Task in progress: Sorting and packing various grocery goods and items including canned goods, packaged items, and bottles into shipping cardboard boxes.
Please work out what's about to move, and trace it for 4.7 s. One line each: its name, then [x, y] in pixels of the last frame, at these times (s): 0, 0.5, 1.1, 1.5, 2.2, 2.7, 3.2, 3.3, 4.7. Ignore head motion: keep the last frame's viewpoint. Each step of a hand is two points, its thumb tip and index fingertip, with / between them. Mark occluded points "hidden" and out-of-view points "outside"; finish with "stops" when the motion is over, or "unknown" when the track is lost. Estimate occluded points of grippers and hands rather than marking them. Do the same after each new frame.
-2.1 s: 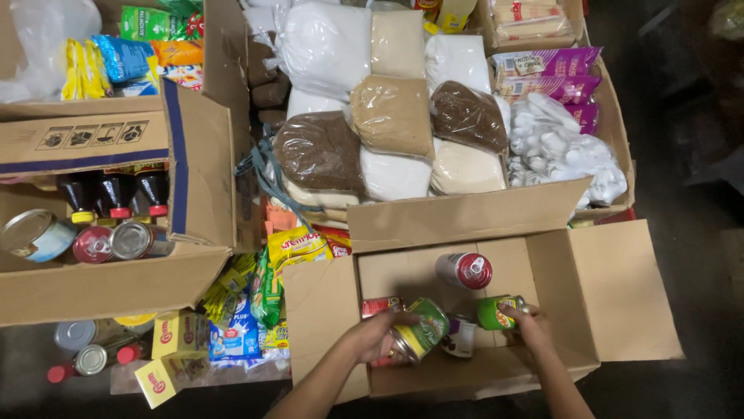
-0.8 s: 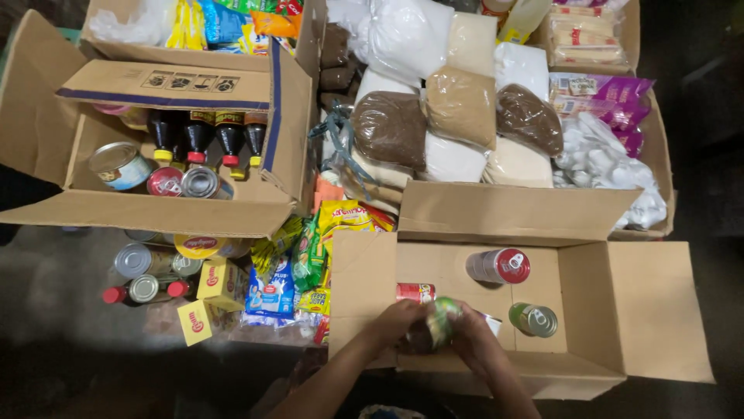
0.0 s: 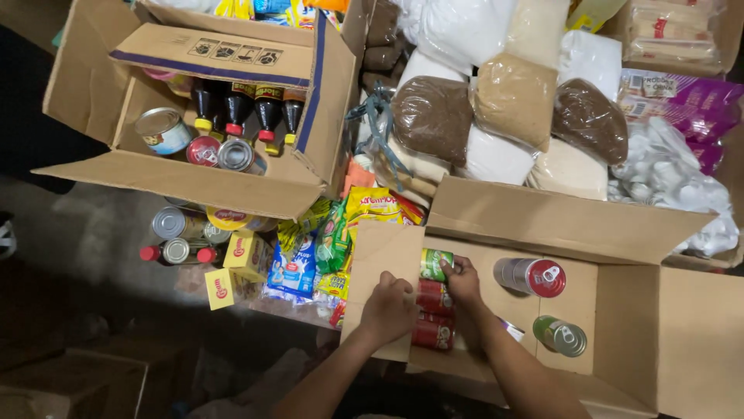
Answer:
green and yellow labeled can: [437, 264] [431, 264] [441, 264] [448, 269] [560, 325] [540, 306] [529, 302] [531, 307] [539, 301]
left hand: [412, 305]/[409, 291] [408, 311]/[404, 292] [364, 313]/[364, 303] [337, 320]/[334, 312] [345, 313]/[345, 306] [322, 305]/[321, 296] [197, 230]/[191, 221] [198, 220]/[179, 201] [221, 186]/[205, 159]
right hand: [442, 260]/[447, 257] [440, 263]/[444, 258] [444, 263]/[452, 270] [443, 268]/[454, 271] [551, 330]/[577, 332] [532, 311]/[563, 300] [513, 306]/[554, 298] [517, 304]/[558, 300] [368, 265]/[387, 255]

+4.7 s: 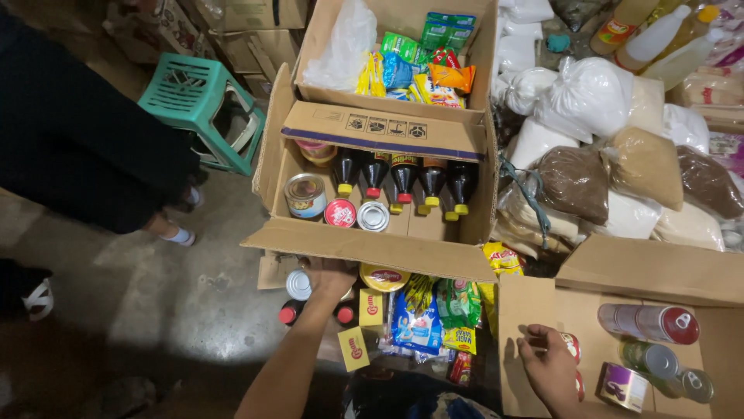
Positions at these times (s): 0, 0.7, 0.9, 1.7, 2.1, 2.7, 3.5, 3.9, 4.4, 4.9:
unlabeled silver can: hidden [326, 310] [392, 336] [616, 337] [555, 324] [550, 319] [560, 320] stops
left hand: [360, 263]/[340, 237] [306, 305]/[315, 289] [366, 316]/[394, 325] [587, 375]/[562, 340] [587, 393]/[572, 353] [584, 383]/[578, 368] [342, 276]/[338, 271] [366, 263]/[356, 245] [366, 267]/[360, 253] [365, 272]/[366, 258]
right hand: [520, 340]/[533, 328] [471, 334]/[471, 317] [451, 375]/[457, 315] [628, 357]/[637, 327] [563, 328]/[562, 304] [567, 329]/[572, 309] [553, 326]/[554, 315] [467, 338]/[461, 323] [403, 311]/[406, 291] [399, 293]/[393, 293]

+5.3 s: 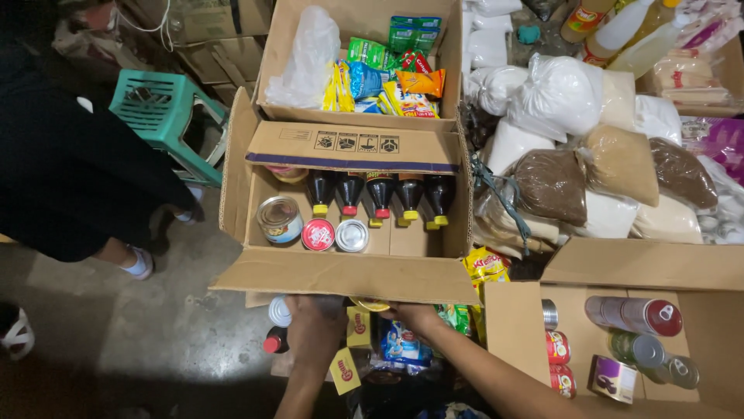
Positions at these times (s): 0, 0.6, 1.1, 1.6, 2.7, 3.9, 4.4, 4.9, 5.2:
large unlabeled silver can: [325, 308] [388, 348] [575, 357] [662, 414] [569, 302] [583, 304] stops
left hand: [345, 311]/[312, 289] [379, 366]/[352, 334] [505, 363]/[537, 374] [620, 405]/[597, 375] [572, 377]/[551, 329] [568, 382]/[556, 330] stops
right hand: [382, 303]/[376, 293] [413, 310]/[408, 303] [559, 393]/[526, 340] outside/[603, 376] [559, 295]/[557, 295] [583, 289]/[547, 293] [589, 308]/[564, 309] [578, 343]/[567, 339] [596, 375]/[588, 367]

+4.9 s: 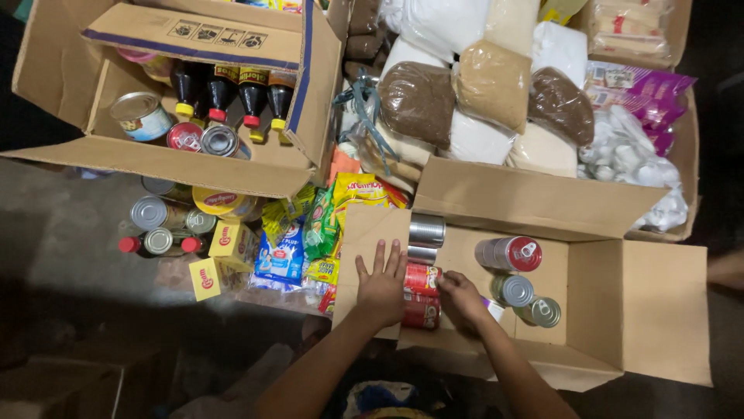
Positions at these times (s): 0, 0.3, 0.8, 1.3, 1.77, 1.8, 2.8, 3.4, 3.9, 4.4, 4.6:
green and yellow labeled can: [513, 290] [513, 290] [513, 290] [507, 290] [510, 292] [510, 291] [425, 269] [430, 254] stops
green can with pull-tab lid: [539, 312] [539, 312] [539, 312] [539, 312] [539, 312] [539, 312] [539, 312] [543, 313] [550, 310] [526, 294] [526, 294]
left hand: [400, 299]/[401, 250] [399, 299]/[403, 252] [405, 300]/[407, 257] [374, 314]/[370, 301] [384, 324]/[381, 303] [387, 324]/[384, 303] [441, 326]/[437, 306] [447, 330]/[446, 320] [386, 302]/[393, 291] [166, 250]/[159, 243] [137, 214]/[110, 208]
right hand: [442, 274]/[439, 272] [453, 307]/[452, 300] [457, 323]/[456, 314] [507, 290]/[540, 272] [500, 302]/[532, 284] [501, 303]/[533, 286] [438, 269]/[440, 263] [536, 316]/[571, 300] [541, 308]/[578, 298] [393, 289]/[393, 275] [339, 277]/[339, 265]

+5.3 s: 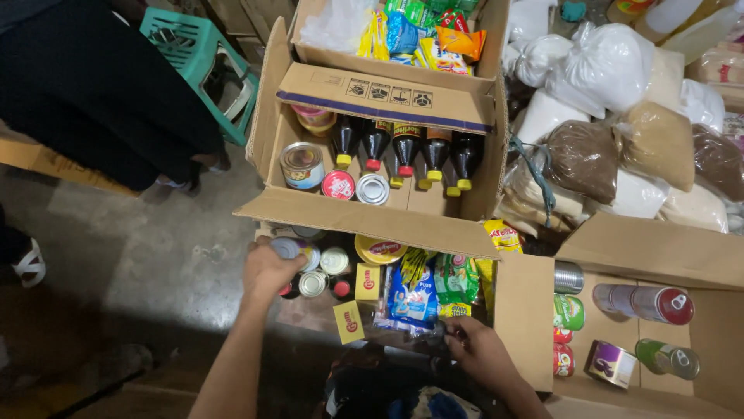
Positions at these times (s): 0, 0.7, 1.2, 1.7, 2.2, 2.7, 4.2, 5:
purple and cream ube can: [293, 253] [418, 334] [476, 364] [437, 287] [428, 281] [433, 285] stops
green and yellow labeled can: [307, 232] hidden hidden [290, 260] [360, 306] [466, 341] [564, 364] [571, 357]
left hand: [305, 257]/[268, 239] [367, 307]/[370, 300] [331, 243]/[313, 227] [300, 265]/[280, 253] [361, 318]/[351, 288] [446, 363]/[464, 303] [524, 376]/[515, 364] [359, 267]/[346, 252]
right hand: [449, 340]/[450, 326] [423, 375]/[418, 306] [487, 374]/[480, 350] [419, 298]/[460, 275] [435, 298]/[468, 282] [502, 329]/[472, 324] [572, 358]/[562, 367] [565, 365]/[568, 359]

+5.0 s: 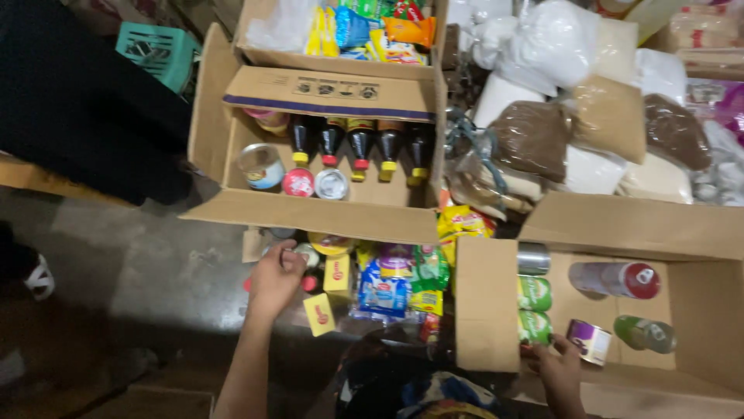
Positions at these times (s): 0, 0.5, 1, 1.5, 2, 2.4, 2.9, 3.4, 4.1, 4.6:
green and yellow labeled can: hidden hidden hidden hidden hidden [300, 287] [587, 363] [631, 378] [590, 372] [565, 383]
left hand: [306, 259]/[296, 245] [273, 252]/[263, 240] [288, 249]/[270, 244] [305, 244]/[293, 228] [294, 237]/[280, 222] [308, 294]/[277, 273] [585, 374]/[567, 309] [557, 375]/[568, 346] [548, 352]/[566, 337] [543, 345]/[547, 340]
right hand: [531, 339]/[537, 333] [513, 349]/[520, 344] [523, 354]/[540, 347] [531, 361]/[544, 353] [548, 354]/[569, 349] [571, 344]/[576, 334] [604, 396]/[594, 326] [648, 377]/[635, 359] [607, 380]/[609, 356] [588, 391]/[579, 368]

